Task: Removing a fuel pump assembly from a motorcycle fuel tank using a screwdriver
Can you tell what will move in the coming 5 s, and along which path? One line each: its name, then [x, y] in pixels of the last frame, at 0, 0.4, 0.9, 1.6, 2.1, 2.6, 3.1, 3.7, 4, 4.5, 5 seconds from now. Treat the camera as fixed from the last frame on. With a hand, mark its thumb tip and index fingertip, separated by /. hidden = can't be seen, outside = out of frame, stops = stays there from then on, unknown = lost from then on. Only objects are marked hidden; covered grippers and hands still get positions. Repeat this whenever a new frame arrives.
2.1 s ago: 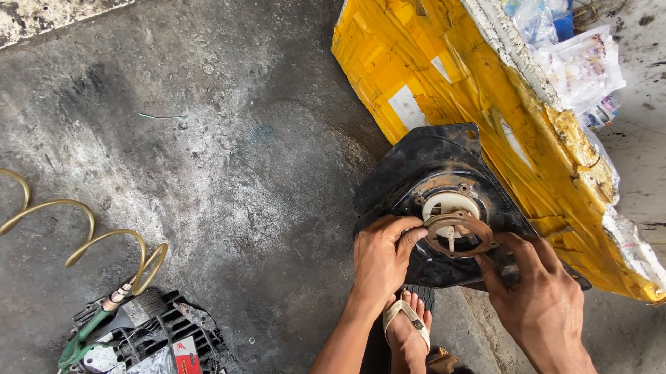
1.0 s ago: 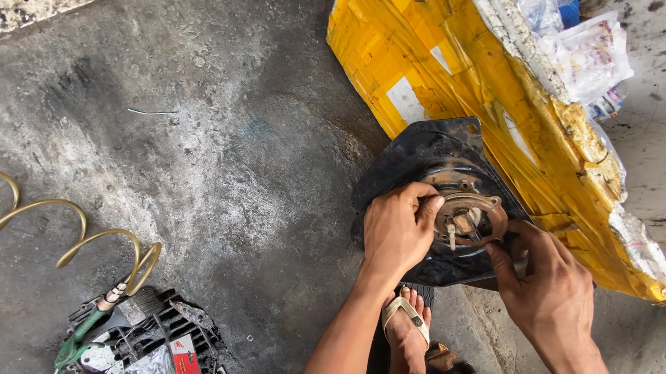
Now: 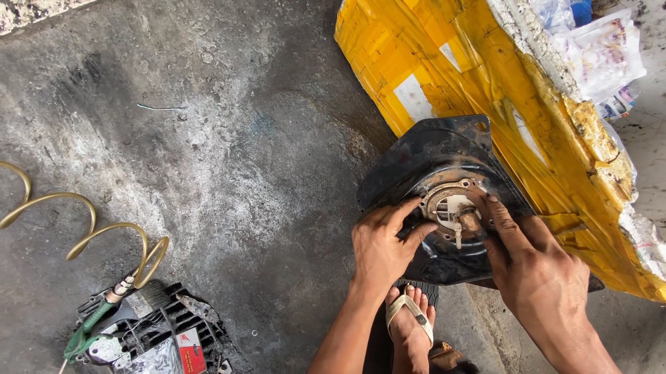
left hand: [434, 225]/[418, 200] [436, 222]/[417, 196] [461, 244]/[415, 202] [447, 238]/[419, 197] [440, 235]/[419, 195] [439, 234]/[418, 191] [439, 234]/[421, 189] [428, 231]/[430, 180] [440, 236]/[419, 190] [440, 235]/[426, 188] [455, 238]/[419, 204]
right hand: [491, 238]/[495, 194] [482, 239]/[501, 194] [498, 236]/[474, 173] [502, 241]/[484, 183] [498, 241]/[489, 186] [498, 243]/[489, 188] [498, 241]/[487, 186] [493, 241]/[497, 190] [499, 243]/[486, 183] [499, 239]/[492, 183] [501, 228]/[474, 175]

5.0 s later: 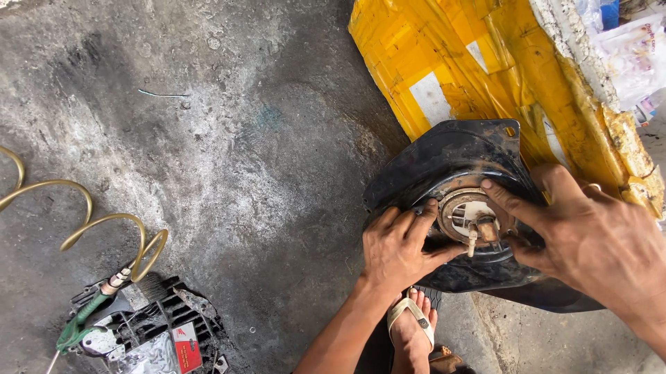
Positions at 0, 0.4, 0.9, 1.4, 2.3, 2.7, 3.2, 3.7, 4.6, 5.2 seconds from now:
left hand: [468, 246]/[433, 208] [477, 245]/[433, 208] [465, 239]/[434, 190] [459, 246]/[435, 196] [456, 246]/[436, 199] stops
right hand: [516, 238]/[492, 183] [532, 239]/[479, 177] [518, 232]/[497, 180] [517, 240]/[504, 186] [521, 240]/[501, 182] [520, 237]/[503, 183] [525, 237]/[506, 184] [525, 244]/[505, 188] stops

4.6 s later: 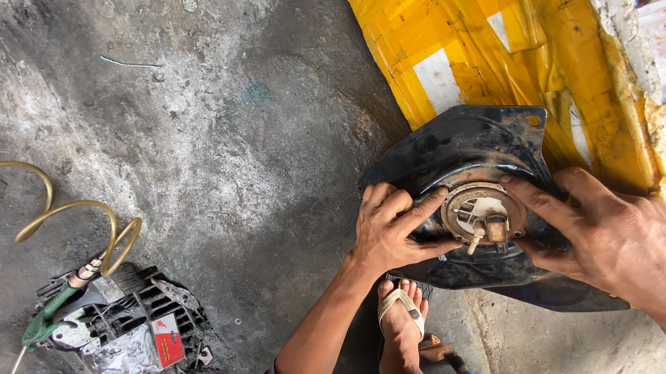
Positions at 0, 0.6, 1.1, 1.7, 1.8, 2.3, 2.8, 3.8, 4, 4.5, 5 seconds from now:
handful of small metal nuts: hidden hidden [331, 207] [341, 214] [342, 211] [376, 225] hidden hidden hidden hidden hidden
left hand: [461, 240]/[445, 193] [461, 241]/[444, 192] [361, 200]/[343, 177] [330, 194]/[350, 201] [334, 194]/[358, 199] [406, 225]/[402, 199] [449, 216]/[448, 200] [447, 205]/[452, 200] [444, 207]/[457, 200] [445, 207]/[446, 200] [446, 205]/[449, 196]

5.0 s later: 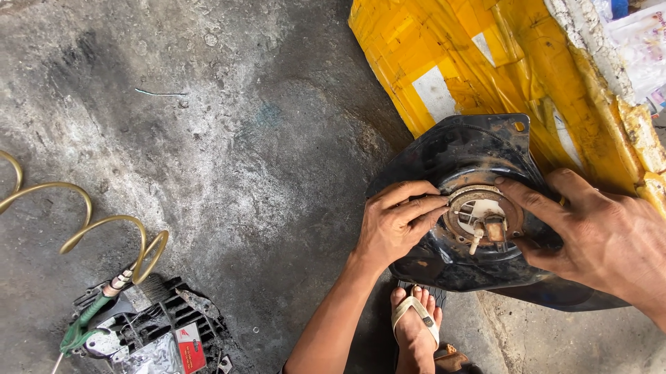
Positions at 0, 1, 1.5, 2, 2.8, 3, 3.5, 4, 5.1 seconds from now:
left hand: [442, 209]/[444, 201] [440, 209]/[448, 198] [444, 208]/[442, 200] [448, 210]/[442, 196] [333, 219]/[323, 200] [339, 217]/[336, 199] [391, 228]/[404, 228] [445, 224]/[437, 190] [452, 236]/[437, 191]
right hand: [533, 240]/[510, 183] [521, 243]/[503, 182] [521, 244]/[504, 183] [521, 244]/[508, 182] [538, 229]/[511, 180] [532, 237]/[510, 182] [544, 218]/[513, 184] [527, 237]/[508, 183] [526, 236]/[510, 184]

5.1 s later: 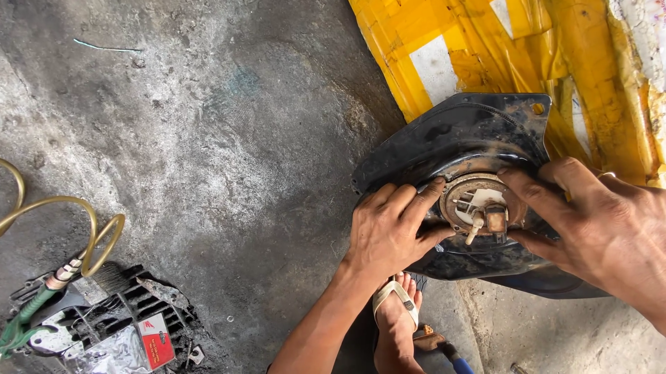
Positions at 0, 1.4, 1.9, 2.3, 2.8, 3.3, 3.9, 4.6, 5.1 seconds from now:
rusty metal retaining ring: [484, 205] [481, 204] [482, 202] [481, 202] [480, 206] [488, 208] [485, 206] [487, 213] [494, 217]
left hand: [451, 229]/[439, 182] [459, 234]/[441, 180] [464, 225]/[453, 183] [469, 229]/[453, 180] [460, 231]/[459, 187] [374, 212]/[382, 188] [354, 211]/[371, 200] [341, 217]/[378, 191] [338, 211]/[376, 181]
right hand: [527, 229]/[514, 173] [522, 232]/[513, 170] [519, 225]/[507, 173] [509, 232]/[525, 180] [511, 235]/[506, 193] [520, 233]/[528, 192] [518, 238]/[528, 193] [519, 244]/[527, 198] [524, 243]/[532, 201]

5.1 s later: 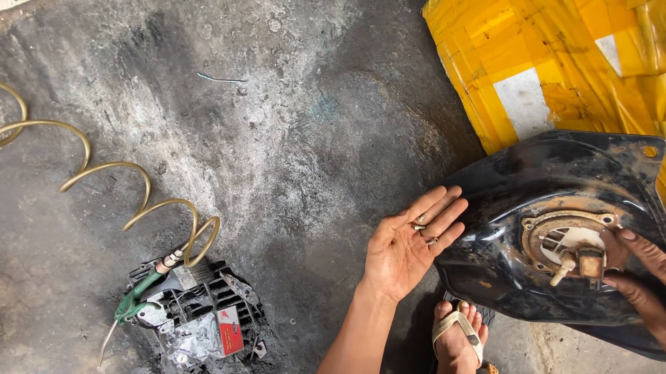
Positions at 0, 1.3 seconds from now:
rusty metal retaining ring: [573, 244] [507, 293]
left hand: [402, 215]/[442, 191] [294, 247]/[272, 290]
right hand: [610, 278]/[624, 231] [536, 312]/[572, 271]

